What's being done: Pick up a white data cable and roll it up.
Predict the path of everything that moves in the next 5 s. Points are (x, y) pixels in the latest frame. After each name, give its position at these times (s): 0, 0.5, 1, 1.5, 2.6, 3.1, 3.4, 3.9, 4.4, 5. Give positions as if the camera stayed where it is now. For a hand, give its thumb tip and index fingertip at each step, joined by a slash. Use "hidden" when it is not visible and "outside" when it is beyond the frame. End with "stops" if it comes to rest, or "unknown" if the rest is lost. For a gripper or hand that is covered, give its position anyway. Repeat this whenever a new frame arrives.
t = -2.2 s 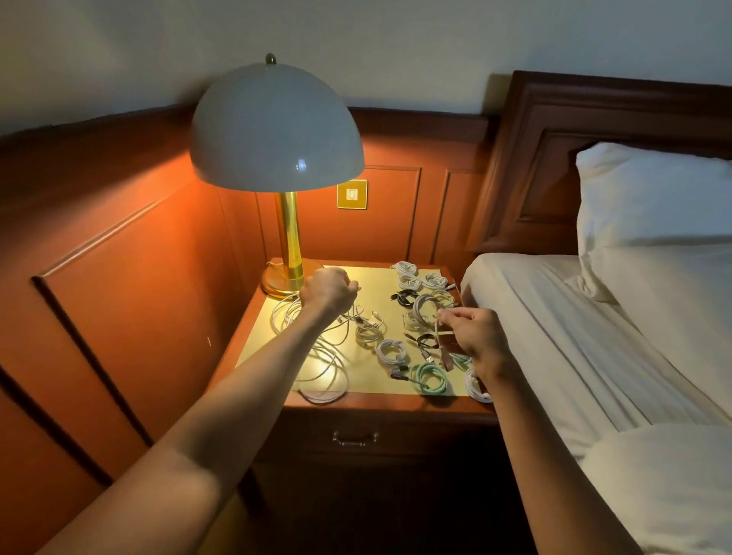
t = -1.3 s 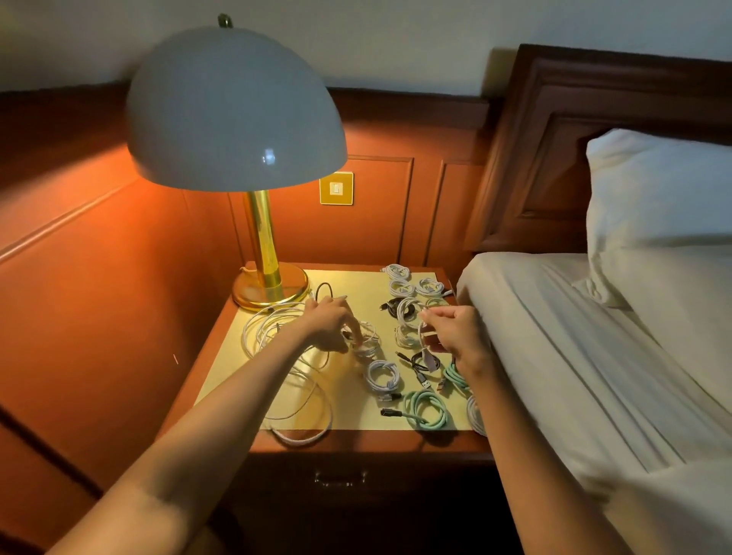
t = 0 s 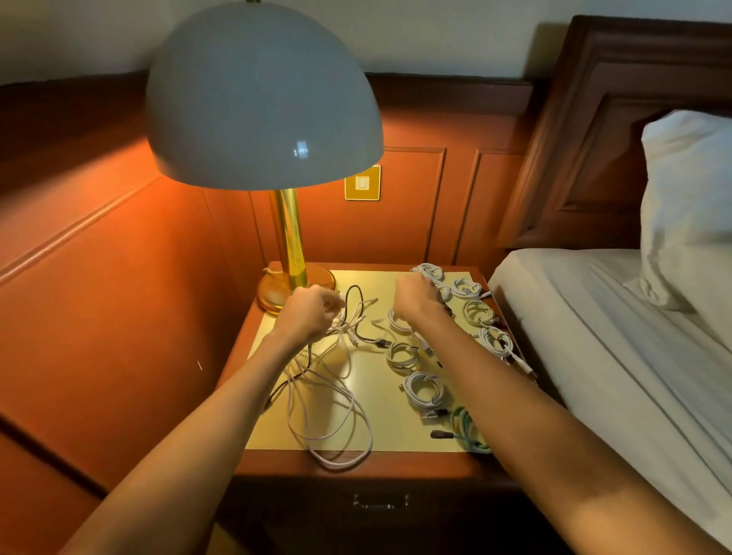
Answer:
white data cable: (341, 319) (348, 295) (361, 251) outside hidden outside outside outside outside outside
right hand: (410, 302)/(405, 299) (336, 315)/(326, 284) (357, 237)/(357, 239) (427, 38)/(428, 57) (457, 435)/(451, 458) (441, 447)/(438, 465) (442, 431)/(412, 409) (467, 412)/(435, 417) (490, 509)/(472, 484) outside

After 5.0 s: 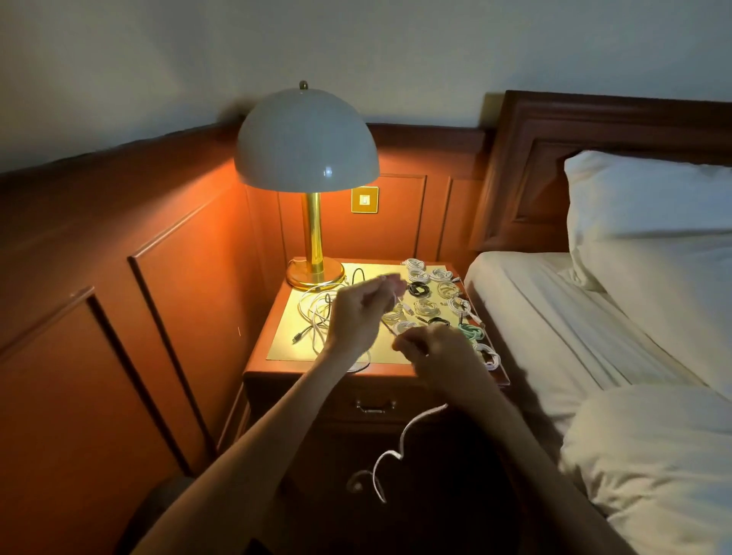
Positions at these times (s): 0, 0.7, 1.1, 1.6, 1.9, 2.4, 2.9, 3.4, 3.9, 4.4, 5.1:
white data cable: (391, 316) (385, 317) (394, 320) (392, 353) (382, 306) (405, 338) (388, 292) (383, 311) (388, 310) (396, 327) (413, 322)
left hand: (387, 283)/(394, 281) (384, 298)/(394, 301) (392, 302)/(417, 308) (393, 345)/(399, 366) (371, 286)/(388, 286) (401, 329)/(406, 355) (371, 280)/(384, 288) (365, 295)/(388, 312) (370, 291)/(385, 303) (394, 295)/(394, 324) (403, 291)/(414, 314)
right hand: (395, 340)/(389, 347) (394, 347)/(388, 344) (425, 310)/(420, 326) (425, 331)/(431, 328) (396, 328)/(381, 331) (416, 328)/(419, 325) (407, 284)/(392, 310) (397, 301)/(396, 305) (395, 294)/(386, 306) (402, 321)/(393, 318) (424, 295)/(415, 315)

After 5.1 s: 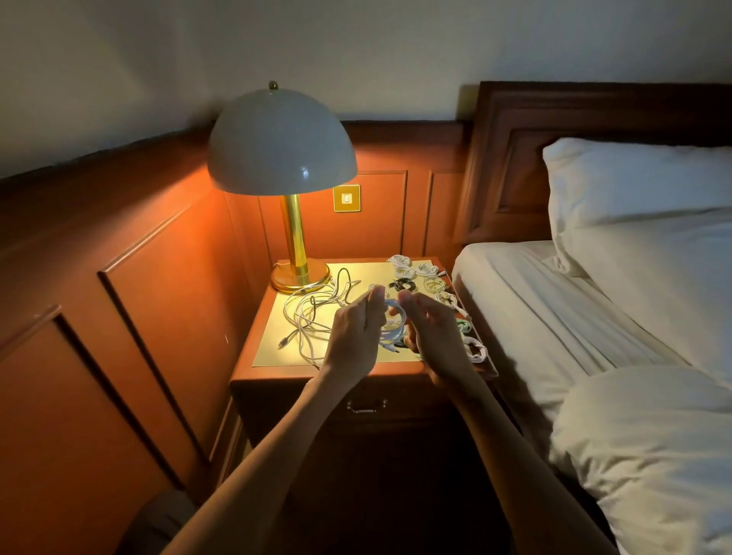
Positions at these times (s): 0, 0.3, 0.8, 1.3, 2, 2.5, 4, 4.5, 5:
white data cable: (391, 322) (388, 327) (392, 338) (392, 323) (382, 330) (374, 331) (365, 325) (356, 320) (374, 327)
left hand: (380, 290)/(393, 313) (378, 294)/(386, 318) (387, 311)/(388, 339) (386, 300)/(395, 316) (381, 305)/(390, 317) (372, 307)/(389, 322) (355, 296)/(360, 330) (347, 293)/(347, 325) (367, 299)/(369, 336)
right hand: (401, 293)/(392, 314) (395, 304)/(387, 316) (401, 317)/(399, 307) (399, 323)/(384, 317) (378, 329)/(379, 324) (370, 331)/(378, 326) (408, 317)/(402, 322) (423, 356)/(402, 341) (393, 333)/(391, 323)

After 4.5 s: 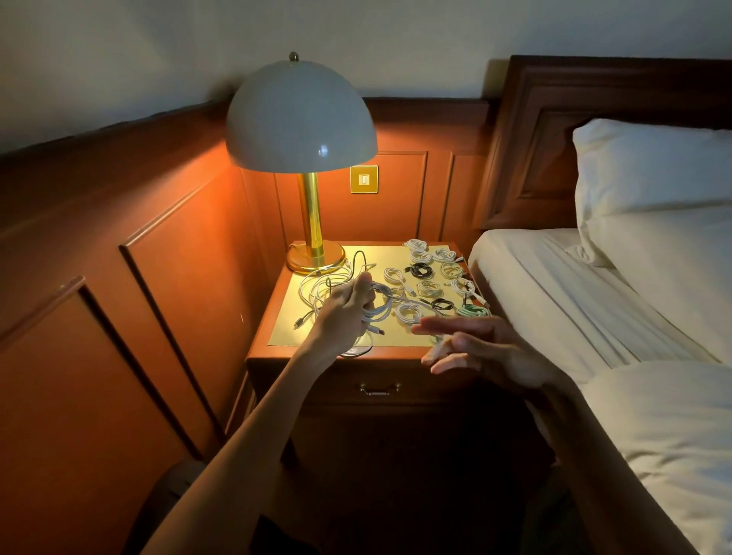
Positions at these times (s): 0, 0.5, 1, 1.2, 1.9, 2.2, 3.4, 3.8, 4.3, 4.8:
white data cable: (376, 302) (395, 310) (397, 315) (398, 316) (360, 304) (366, 314) (396, 317) (390, 324) (371, 308) (382, 297)
left hand: (368, 274)/(367, 307) (389, 281)/(389, 319) (391, 286)/(395, 312) (396, 286)/(400, 298) (351, 272)/(357, 293) (358, 285)/(366, 312) (378, 291)/(384, 307) (384, 299)/(384, 321) (355, 279)/(363, 296) (369, 271)/(376, 279)
right hand: (445, 341)/(423, 326) (414, 317)/(412, 306) (413, 320)/(394, 311) (401, 307)/(390, 303) (394, 345)/(382, 349) (391, 350)/(378, 354) (409, 327)/(393, 322) (395, 329)/(386, 334) (386, 334)/(378, 361) (385, 309)/(383, 337)

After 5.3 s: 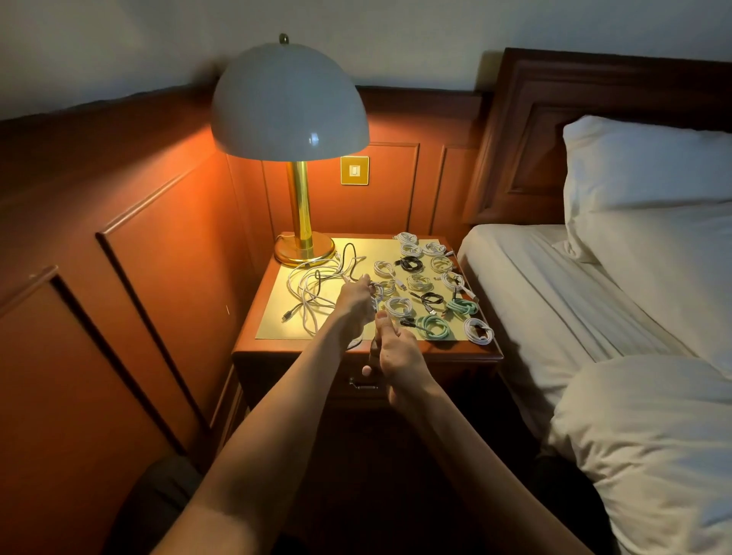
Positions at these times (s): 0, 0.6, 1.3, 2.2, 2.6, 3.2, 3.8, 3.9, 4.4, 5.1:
white data cable: (375, 296) (386, 283) (390, 267) (379, 274) (384, 276) (381, 273) (375, 278) (374, 274) (377, 272) (402, 277)
left hand: (366, 278)/(373, 288) (374, 256)/(385, 278) (384, 240)/(390, 267) (368, 249)/(381, 270) (370, 258)/(382, 276) (376, 250)/(381, 270) (364, 254)/(372, 269) (359, 253)/(369, 270) (364, 261)/(373, 262) (391, 270)/(399, 274)
right hand: (381, 309)/(363, 328) (396, 302)/(407, 274) (399, 266)/(397, 265) (391, 275)/(394, 271) (394, 279)/(401, 270) (377, 274)/(388, 271) (378, 273)/(380, 277) (381, 258)/(375, 266) (396, 259)/(382, 274) (407, 285)/(413, 290)

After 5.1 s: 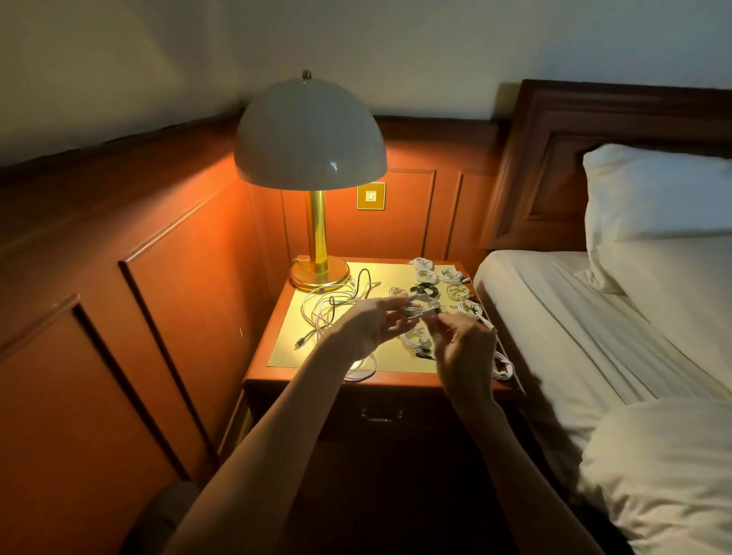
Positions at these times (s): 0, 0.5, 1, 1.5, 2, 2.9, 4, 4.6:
white data cable: (419, 310) (414, 308) (420, 302) (419, 311) (414, 302) (422, 316) (406, 292) (400, 301)
left hand: (408, 303)/(415, 306) (410, 292)/(409, 308) (413, 308)/(418, 313) (414, 312)/(419, 318) (412, 305)/(413, 312) (419, 306)/(425, 317) (422, 283)/(418, 288) (400, 290)/(405, 299)
right hand: (424, 319)/(430, 325) (420, 306)/(408, 309) (431, 316)/(421, 316) (419, 316)/(422, 321) (451, 312)/(458, 321) (426, 305)/(428, 309) (414, 289)/(403, 282) (400, 307)/(392, 302)

